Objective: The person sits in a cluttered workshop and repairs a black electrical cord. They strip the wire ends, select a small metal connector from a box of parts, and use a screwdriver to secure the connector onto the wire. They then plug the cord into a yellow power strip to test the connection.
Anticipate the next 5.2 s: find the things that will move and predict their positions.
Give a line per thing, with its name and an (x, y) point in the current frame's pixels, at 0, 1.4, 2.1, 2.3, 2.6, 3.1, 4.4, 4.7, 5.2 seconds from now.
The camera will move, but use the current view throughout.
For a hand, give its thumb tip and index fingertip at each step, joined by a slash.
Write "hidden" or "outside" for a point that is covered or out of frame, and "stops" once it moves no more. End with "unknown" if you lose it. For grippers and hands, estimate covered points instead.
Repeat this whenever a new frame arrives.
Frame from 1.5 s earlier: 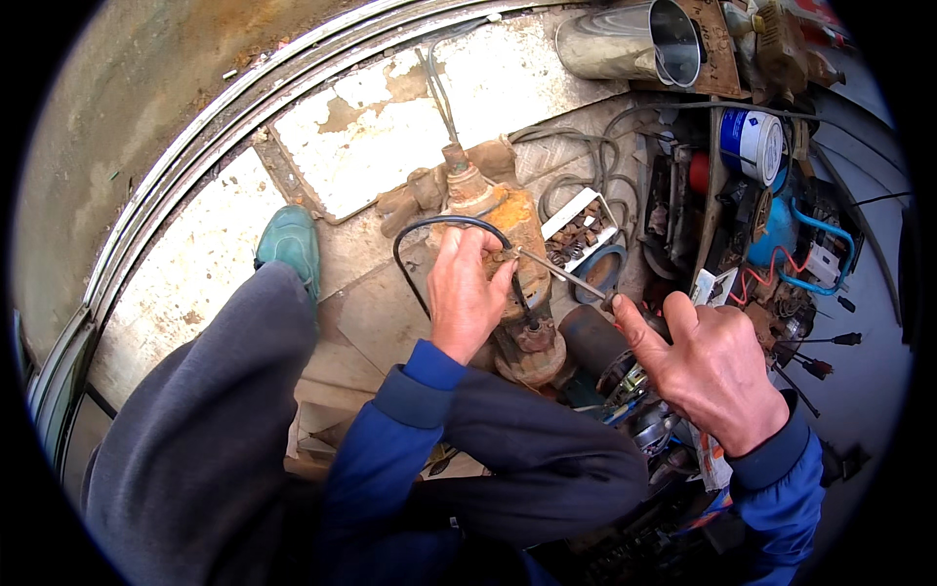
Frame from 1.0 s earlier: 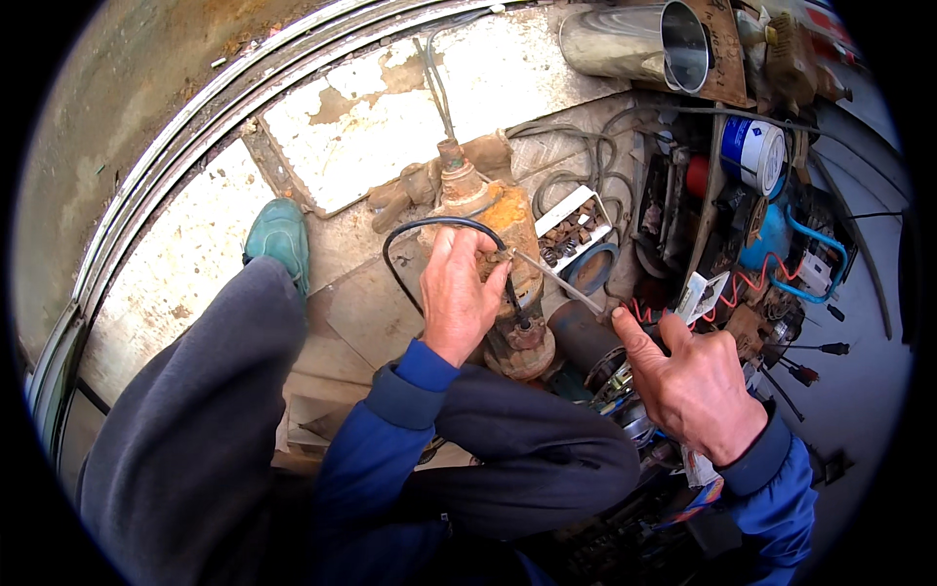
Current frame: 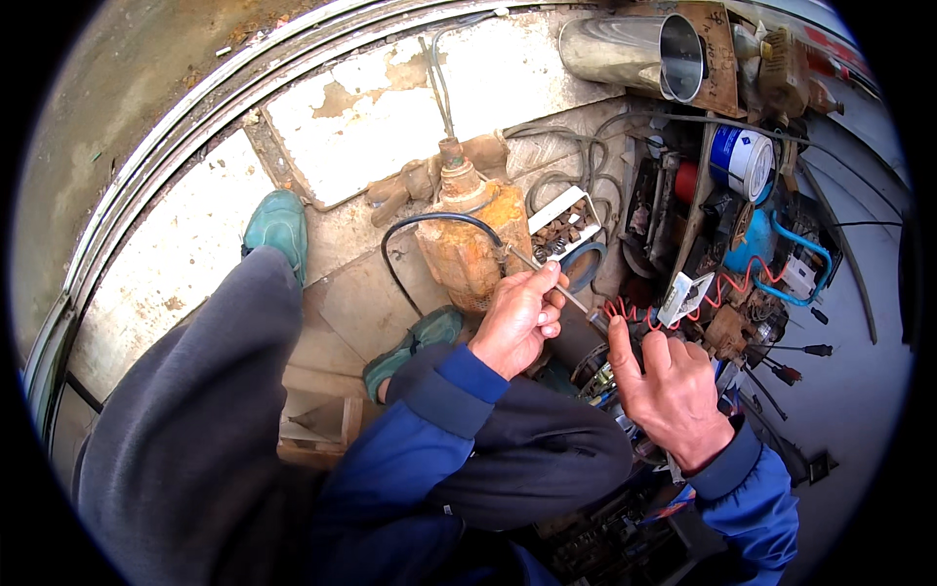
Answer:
long screwdriver: (581, 308) (586, 306) (576, 313) (582, 303) (575, 313) (588, 301) (372, 391) (371, 379) (371, 379)
thin orange wire: hidden hidden hidden hidden hidden hidden (494, 319) (494, 319) (497, 348)
left hand: (554, 263)/(563, 283) (534, 249)/(542, 267) (532, 253)/(537, 270) (531, 250)/(537, 269) (532, 253)/(535, 272) (526, 240)/(527, 263) unknown
right hand: (627, 356)/(625, 320) (611, 324)/(603, 328) (619, 365)/(614, 326) (618, 324)/(623, 333) (611, 359)/(619, 337) (618, 331)/(623, 324) (356, 393)/(358, 392) (360, 398)/(367, 392) (485, 355)/(468, 354)

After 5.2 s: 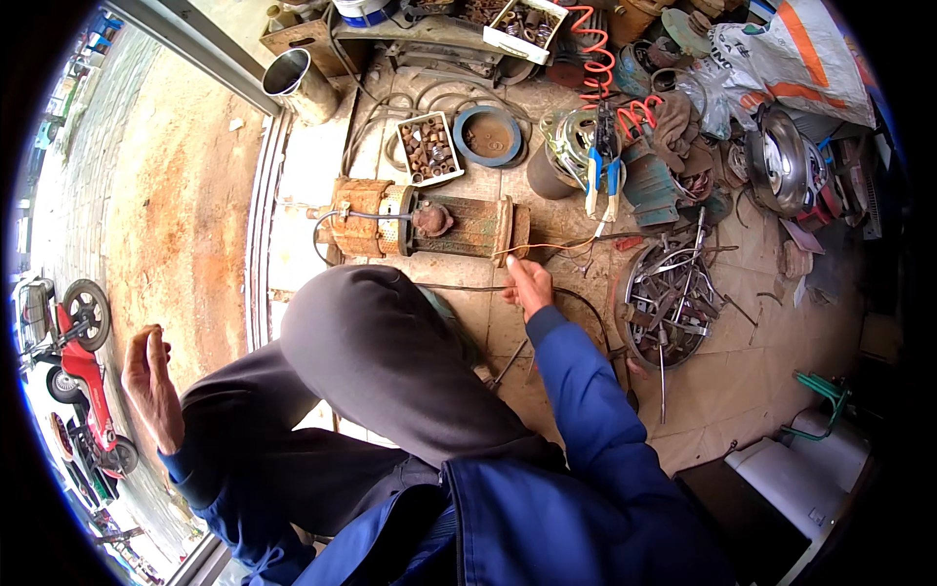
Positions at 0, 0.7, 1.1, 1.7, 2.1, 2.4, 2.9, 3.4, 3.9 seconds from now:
rusty submersible pump: (425, 221) (425, 221) (425, 221) (425, 221) (428, 231) (426, 228) (424, 233) (395, 231) (397, 215)
thin orange wire: (549, 246) (602, 259) (579, 241) (579, 241) (579, 241) (579, 241) (579, 241) (579, 241) hidden
left hand: (157, 332)/(163, 327) (162, 339)/(166, 336) (270, 278)/(278, 274) (311, 219)/(323, 226) (325, 211)/(329, 223) (327, 211)/(332, 220) (319, 222)/(325, 225) (278, 211)/(289, 221) (304, 166)/(300, 167)
right hand: (514, 260)/(514, 275) (594, 276)/(591, 279) (510, 279)/(520, 267) (525, 251)/(545, 243) (527, 249)/(548, 244) (519, 246)/(542, 246) (522, 251)/(533, 248) (517, 243)/(523, 242) (516, 225)/(515, 232)

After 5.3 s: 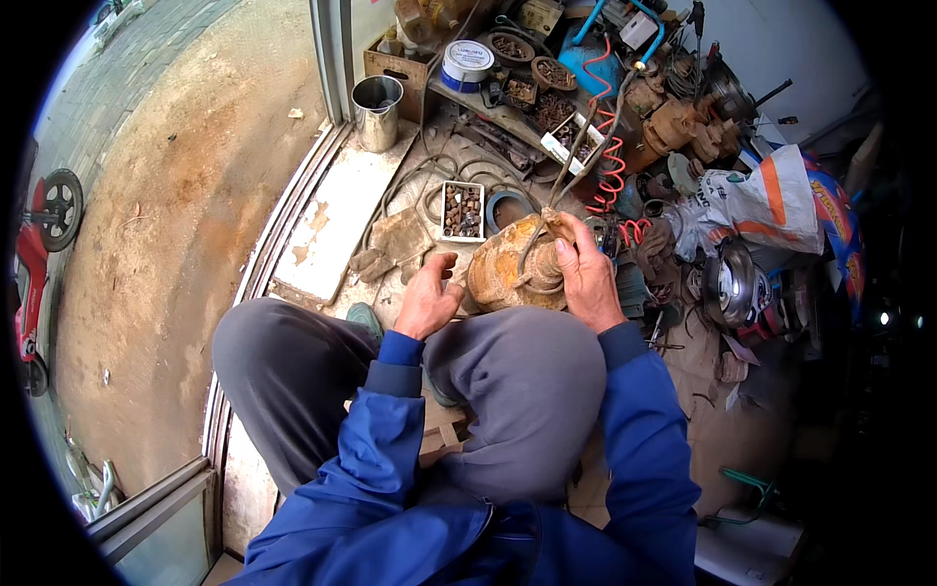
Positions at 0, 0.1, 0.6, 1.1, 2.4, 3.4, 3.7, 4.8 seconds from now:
black electrical cord: hidden hidden (509, 359) (500, 366) (400, 295) (418, 325) (443, 317) (507, 357)
left hand: (455, 289)/(450, 260) (467, 311)/(463, 281) (497, 349)/(489, 380) (524, 340)/(531, 379) (183, 270)/(266, 200) (330, 255)/(375, 257) (445, 337)/(438, 329) (462, 386)/(461, 385)
right hand: (560, 242)/(563, 214) (558, 244)/(560, 210) (555, 256)/(560, 215) (509, 411)/(511, 379) (472, 374)/(479, 381) (459, 391)/(461, 405) (473, 381)/(475, 378) (503, 393)/(509, 383)

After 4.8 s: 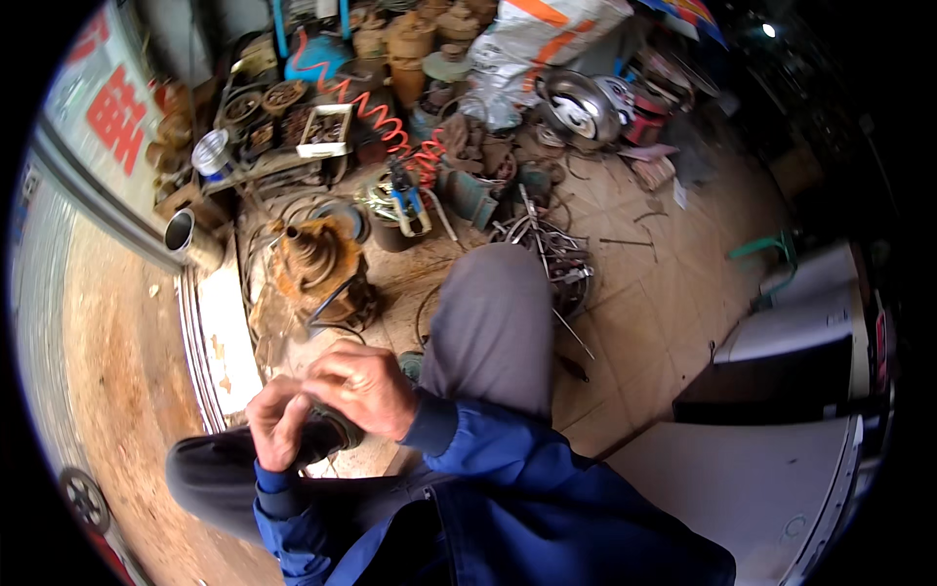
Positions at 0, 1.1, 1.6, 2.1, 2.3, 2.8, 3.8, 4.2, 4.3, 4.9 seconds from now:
black electrical cord: (310, 352) (189, 413) (225, 381) (228, 374) (275, 389) (266, 408) (226, 422) (226, 424) (218, 428) (253, 431)
yellow power strip: hidden hidden (511, 389) (520, 385) (538, 357) (430, 140) (285, 308) (291, 309) (300, 308) (294, 322)
left hand: (301, 396)/(307, 395) (188, 409)/(195, 420) (225, 383)/(234, 390) (226, 334)/(236, 334) (234, 321)/(251, 319) (226, 346)/(250, 352) (281, 361)/(300, 373) (282, 361)/(301, 374) (263, 353)/(283, 359) (322, 363)/(329, 371)
right hand: (314, 382)/(312, 371) (532, 283)/(524, 286) (524, 374)/(528, 387) (534, 379)/(530, 375) (531, 357)/(534, 345) (417, 120)/(424, 87) (275, 281)/(275, 272) (279, 286)/(277, 276) (285, 292)/(283, 282) (289, 301)/(281, 295)

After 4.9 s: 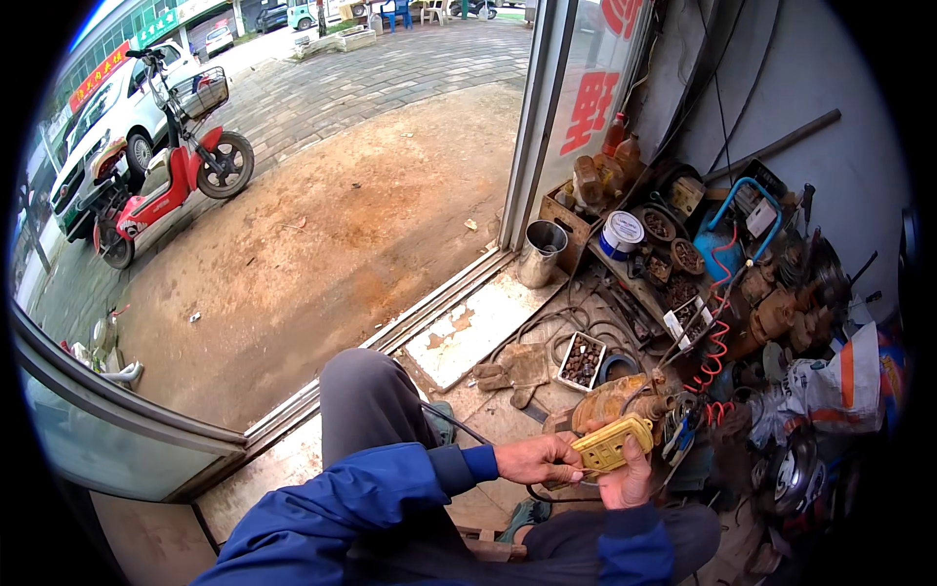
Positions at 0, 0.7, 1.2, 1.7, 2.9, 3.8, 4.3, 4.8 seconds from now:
yellow power strip: (611, 444) (594, 421) (584, 420) (586, 420) (579, 418) (607, 424) (630, 419) (624, 421)
left hand: (582, 477)/(570, 481) (569, 466)/(567, 460) (564, 463)/(559, 459) (565, 463)/(557, 460) (569, 452)/(562, 452) (578, 461)/(570, 474) (582, 438)/(576, 457) (581, 441)/(578, 461)
right hand: (635, 438)/(619, 417) (592, 471)/(598, 452) (597, 467)/(599, 451) (594, 462)/(597, 458) (592, 456)/(589, 458) (556, 475)/(549, 448) (587, 450)/(586, 435) (582, 449)/(583, 436)

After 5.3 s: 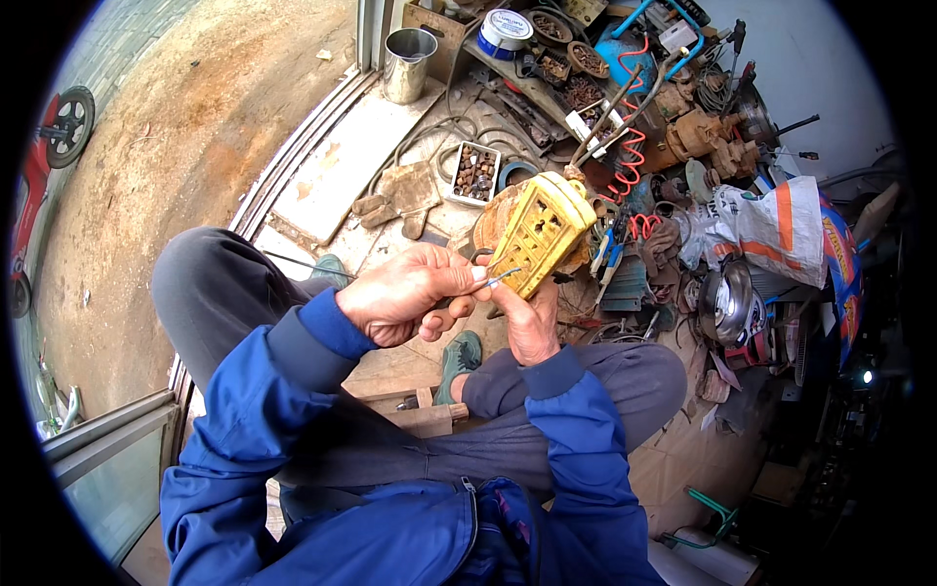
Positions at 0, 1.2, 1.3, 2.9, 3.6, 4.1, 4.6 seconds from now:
black electrical cord: (329, 271) (329, 271) (330, 271) (455, 281) stops
yellow power strip: (539, 237) (531, 239) (532, 239) (490, 238) stops
left hand: (483, 272)/(485, 299) (482, 271)/(483, 298) (482, 271)/(482, 298) (468, 266)/(467, 292) stops
right hand: (493, 279)/(491, 261) (489, 282)/(491, 270) (489, 282)/(491, 270) (474, 288)/(481, 255) stops

